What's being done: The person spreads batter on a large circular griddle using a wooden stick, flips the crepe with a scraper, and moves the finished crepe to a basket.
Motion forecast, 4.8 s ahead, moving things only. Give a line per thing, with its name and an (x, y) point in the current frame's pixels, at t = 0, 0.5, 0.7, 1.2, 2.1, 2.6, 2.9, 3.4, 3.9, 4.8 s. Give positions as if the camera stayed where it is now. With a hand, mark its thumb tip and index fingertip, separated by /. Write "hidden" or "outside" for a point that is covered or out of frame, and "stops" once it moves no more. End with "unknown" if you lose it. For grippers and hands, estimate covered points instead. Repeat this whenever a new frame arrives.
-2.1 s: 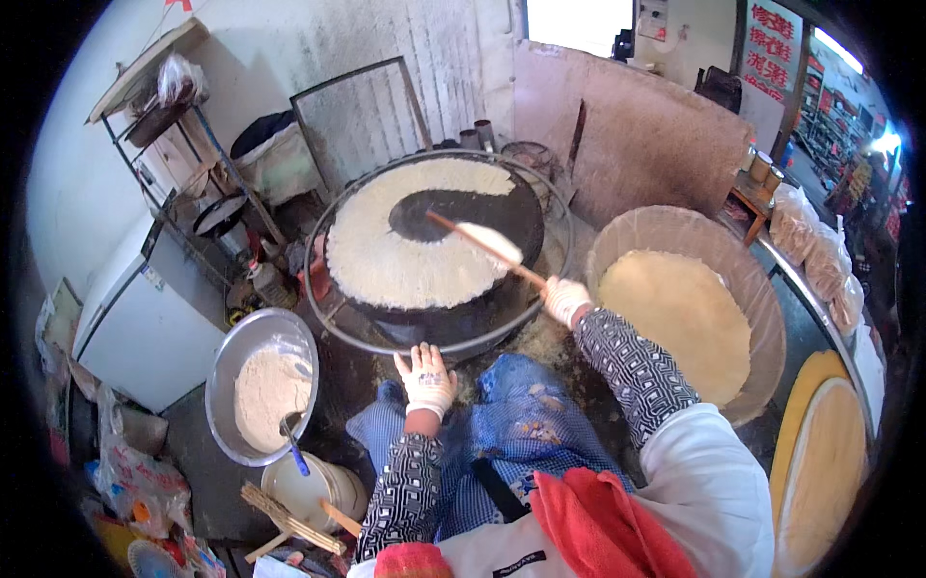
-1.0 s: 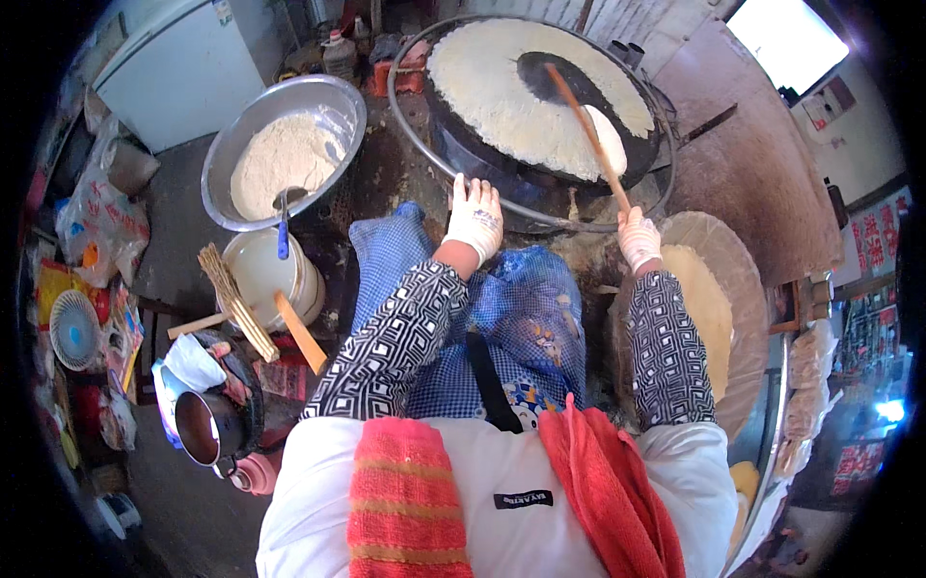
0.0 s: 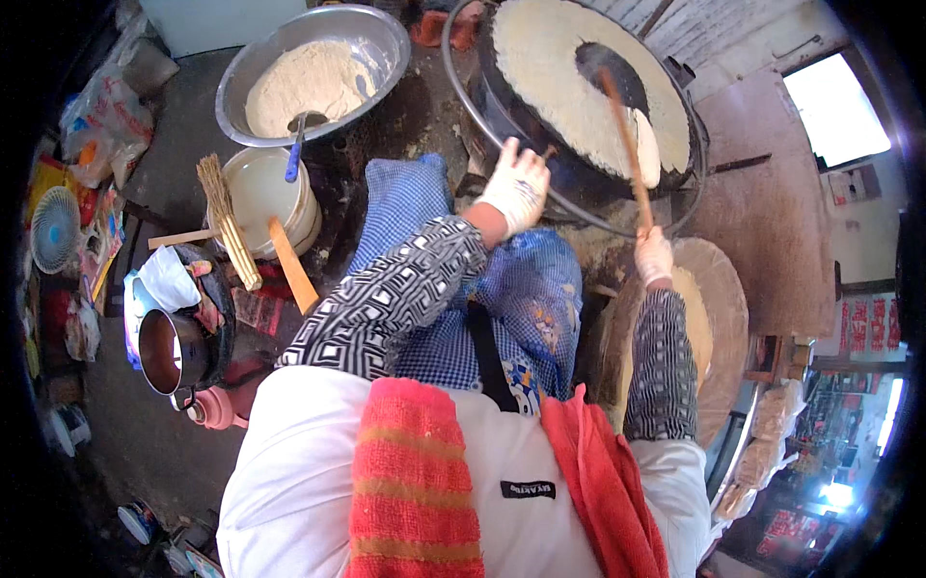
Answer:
thin wooden spreading stick: (629, 149) (640, 148) (650, 161) (619, 142) (621, 164) (621, 151) (621, 134) (632, 140) (636, 158) (636, 180)
large round rotating griddle with metal ring: (586, 94) (589, 94) (594, 100) (597, 96) (598, 106) (598, 97) (592, 97) (593, 101) (623, 90) (623, 90)
white lump of dough: (645, 147) (648, 151) (657, 158) (634, 144) (618, 118) (621, 117) (623, 108) (625, 102) (630, 111) hidden
left hand: (537, 199)/(541, 168) (509, 181)/(514, 156) (502, 165)/(500, 138) (509, 183)/(514, 161) (510, 190)/(519, 161) (477, 157)/(481, 126) (457, 127)/(462, 101) (508, 199)/(515, 166) (652, 210)/(627, 197) (697, 454)/(712, 414)
right hand: (640, 231)/(648, 238) (642, 220)/(651, 226) (653, 228)/(659, 239) (634, 220)/(641, 229) (634, 243)/(640, 253) (636, 236)/(645, 239) (639, 219)/(648, 224) (648, 214)/(656, 224) (645, 221)/(652, 231) (634, 197)/(644, 207)

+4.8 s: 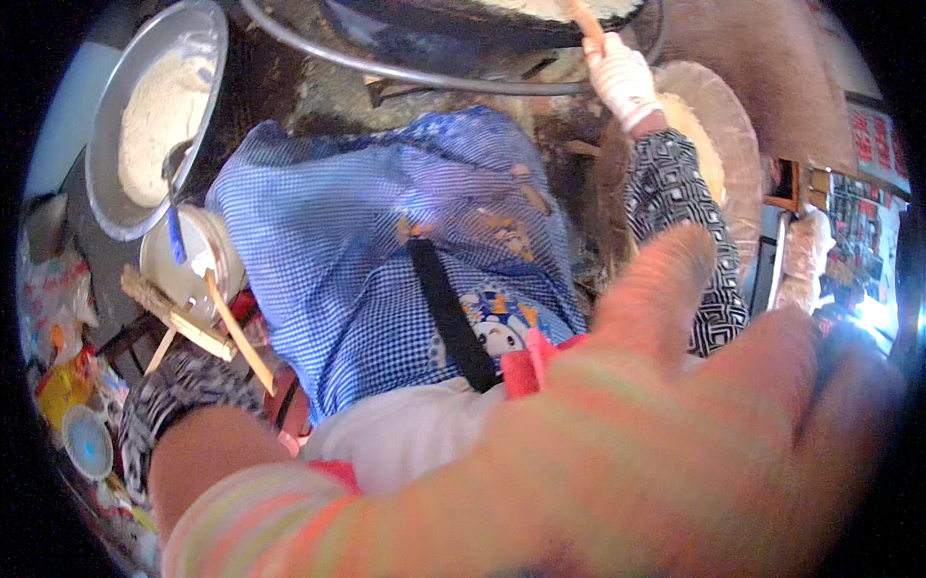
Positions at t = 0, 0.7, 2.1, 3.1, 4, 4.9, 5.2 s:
thin wooden spreading stick: (582, 17) (593, 6) outside outside outside outside outside
large round rotating griddle with metal ring: (477, 17) outside outside outside outside outside outside
left hand: (674, 541)/(714, 476) (481, 116)/(482, 62) (472, 118)/(478, 84) (318, 52)/(328, 13) (333, 87)/(324, 44) (312, 85)/(311, 79) (247, 59)/(245, 60)
right hand: (587, 40)/(604, 47) (614, 43)/(623, 54) (636, 62)/(647, 67) (634, 68)/(640, 73) (617, 58)/(619, 69) (604, 45)/(601, 78) (541, 73)/(535, 57)

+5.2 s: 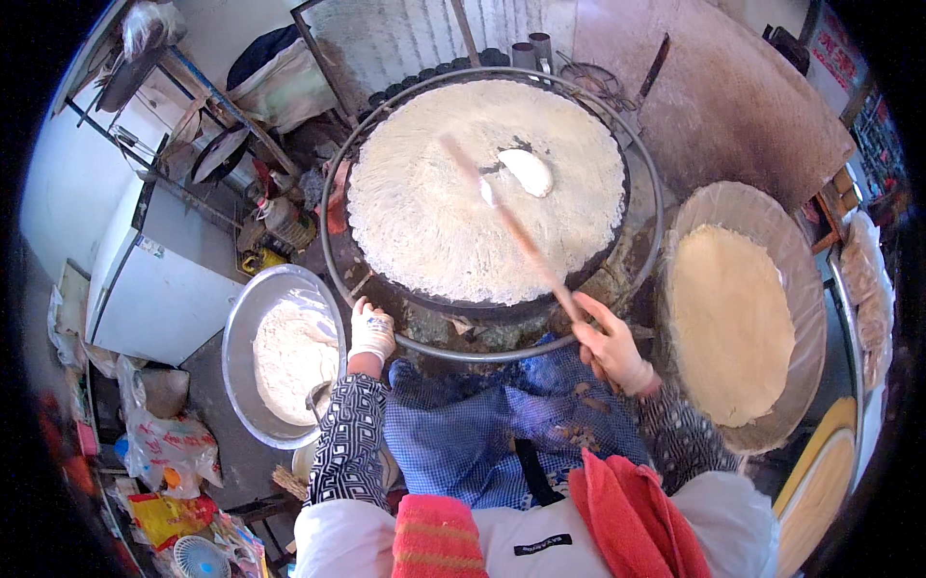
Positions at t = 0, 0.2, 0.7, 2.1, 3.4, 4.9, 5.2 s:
thin wooden spreading stick: (518, 234) (623, 256) (559, 248) (533, 280) (563, 305) (480, 292) (613, 212)
metal ladle with blue handle: (315, 402) (315, 402) (315, 402) (339, 354) (338, 370) (340, 387) (340, 387)
large round rotating griddle with metal ring: (486, 195) (513, 194) (505, 194) (505, 193) (505, 193) (507, 205) (514, 201)
white lump of dough: (527, 172) (527, 172) (517, 174) (471, 187) (324, 325) hidden hidden
left hand: (374, 317)/(373, 317) (400, 312)/(401, 315) (559, 361)/(547, 338) (369, 405)/(345, 380) (336, 399)/(348, 398) (543, 375)/(544, 338) (419, 338)/(402, 298)
right hand: (579, 324)/(577, 303) (636, 331)/(635, 311) (578, 302)/(571, 288) (541, 332)/(540, 311) (627, 365)/(606, 351) (537, 357)/(532, 336) (624, 277)/(624, 257)

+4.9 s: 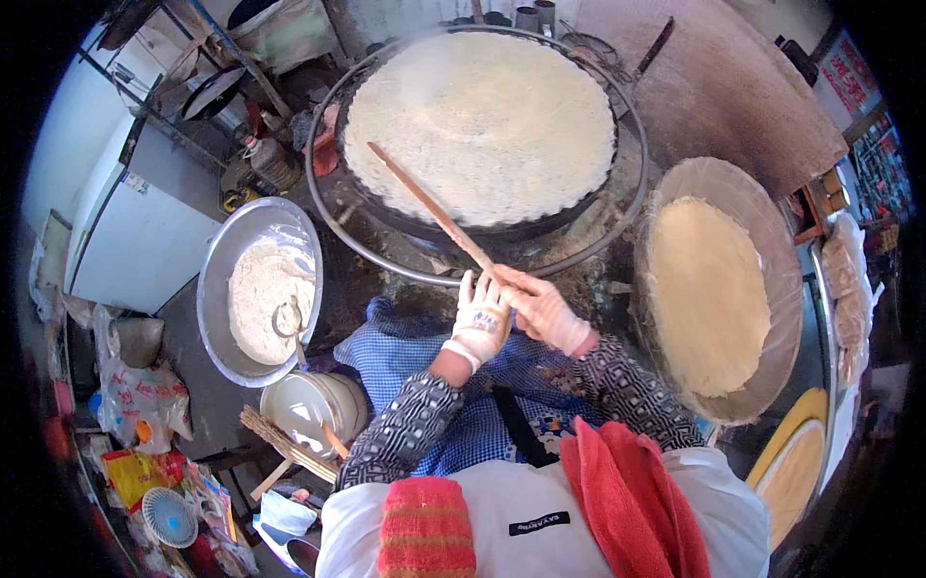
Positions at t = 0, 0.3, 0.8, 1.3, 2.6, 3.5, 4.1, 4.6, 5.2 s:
thin wooden spreading stick: (446, 224) (584, 156) (459, 171) (562, 156) (621, 116) (430, 379) (391, 413) (343, 408) (343, 408)
long curved orange wooden scraper: (336, 441) (336, 441) (336, 441) (336, 441) (336, 441) (336, 441) (305, 453) (359, 275) (427, 259)
metal ladle with blue handle: (295, 335) (295, 335) (295, 335) (295, 335) (295, 335) (295, 335) (295, 335) (295, 335) (282, 352)
left hand: (508, 317)/(509, 277) (380, 276)/(365, 231) (498, 285)/(487, 272) (460, 284)/(451, 269) (369, 249)/(372, 247) (518, 461)/(517, 459) (413, 512)/(425, 498) (232, 438)/(257, 417) (315, 366)/(318, 368)
right hand: (503, 293)/(497, 273) (592, 221)/(593, 202) (487, 243)/(483, 222) (577, 223)/(577, 200) (642, 167)/(640, 150) (480, 413)/(478, 413) (420, 434)/(433, 443) (603, 406)/(570, 349) (552, 374)/(556, 370)

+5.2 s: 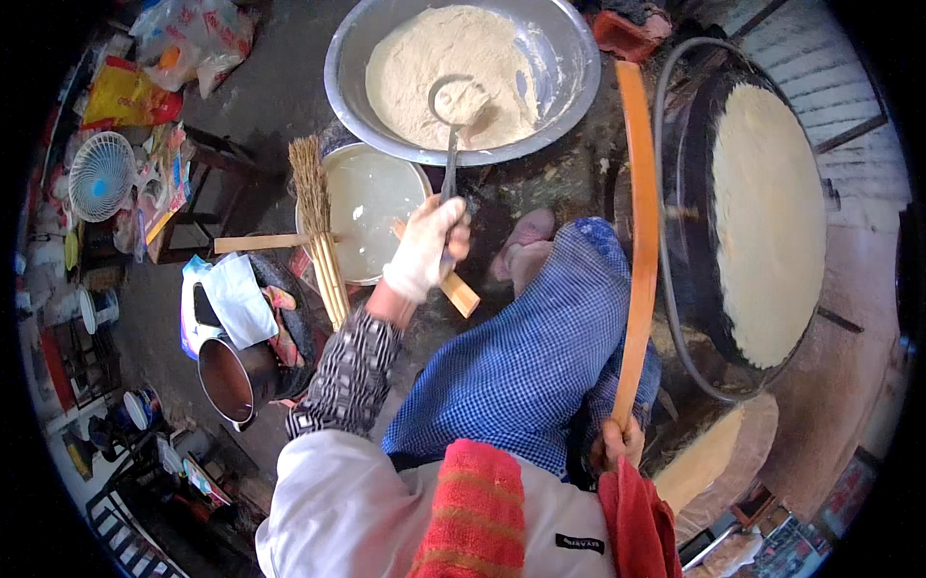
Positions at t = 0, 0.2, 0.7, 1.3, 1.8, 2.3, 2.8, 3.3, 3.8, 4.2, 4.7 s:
long curved orange wooden scraper: (644, 246) (583, 252) (561, 237) (552, 220) (543, 209) (783, 365) (720, 388) (777, 417) (722, 412) (720, 366) (681, 257)
metal ladle with blue handle: (451, 152) (446, 151) (450, 145) (451, 151) (453, 149) (450, 149) (473, 150) (500, 151) stops
large round rotating griddle with metal ring: (760, 224) (760, 224) (760, 224) (760, 224) (760, 224) (760, 224) (752, 211) (766, 246) (757, 233) stops
left hand: (462, 202)/(460, 206) (450, 249)/(447, 227) (459, 268)/(448, 230) (465, 272)/(437, 230) (464, 258)/(434, 225) (424, 176)/(428, 180) (582, 155)/(603, 122) (653, 375)/(662, 349) (692, 444)/(736, 423) (706, 354)/(746, 327) (671, 233)/(712, 189)
right hand: (605, 424)/(608, 422) (600, 438)/(604, 432) (592, 426)/(600, 423) (586, 408)/(590, 410) (568, 395)/(567, 397) (680, 445)/(702, 441) (624, 464)/(632, 458) (663, 493)/(682, 466) (606, 490)/(629, 477) (654, 451)/(661, 426) (646, 370)/(655, 338)

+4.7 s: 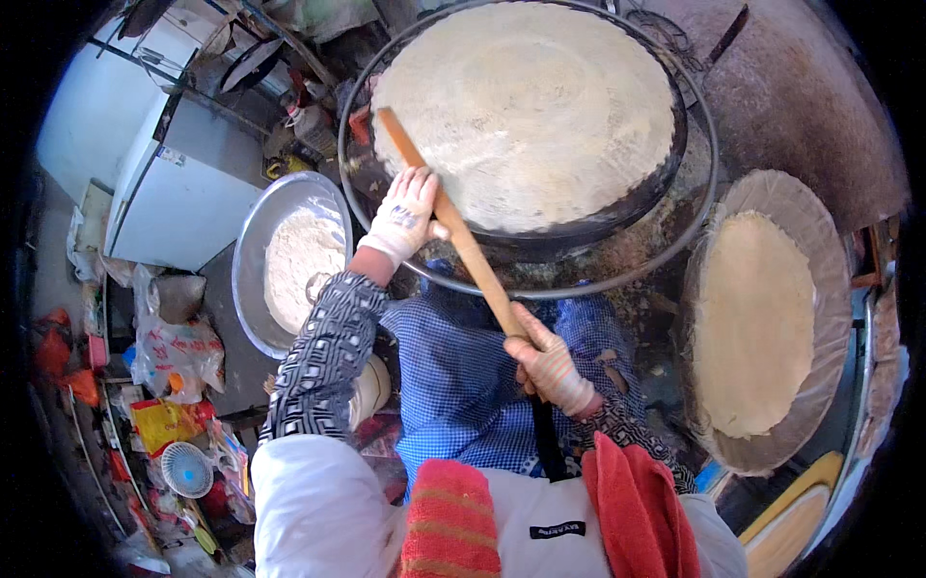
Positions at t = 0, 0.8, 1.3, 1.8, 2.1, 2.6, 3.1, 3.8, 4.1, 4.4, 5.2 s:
long curved orange wooden scraper: (463, 238) (524, 224) (558, 201) (535, 251) (588, 283) (533, 230) (654, 263) (535, 229) (437, 266) (447, 247) (621, 275)
left hand: (448, 232)/(434, 171) (520, 229)/(516, 153) (546, 188)/(529, 133) (540, 286)/(520, 192) (577, 302)/(582, 222) (442, 283)/(427, 246) (648, 282)/(661, 209) (521, 209)/(506, 151) (420, 255)/(386, 209) (437, 276)/(427, 252) (616, 286)/(621, 215)
right hand: (507, 343)/(512, 308) (552, 366)/(569, 330) (604, 302)/(596, 274) (578, 394)/(592, 357) (597, 422)/(608, 388) (605, 336)/(612, 303) (633, 421)/(653, 393) (572, 336)/(575, 305) (515, 358)/(515, 321) (519, 349)/(522, 318) (624, 414)/(633, 387)

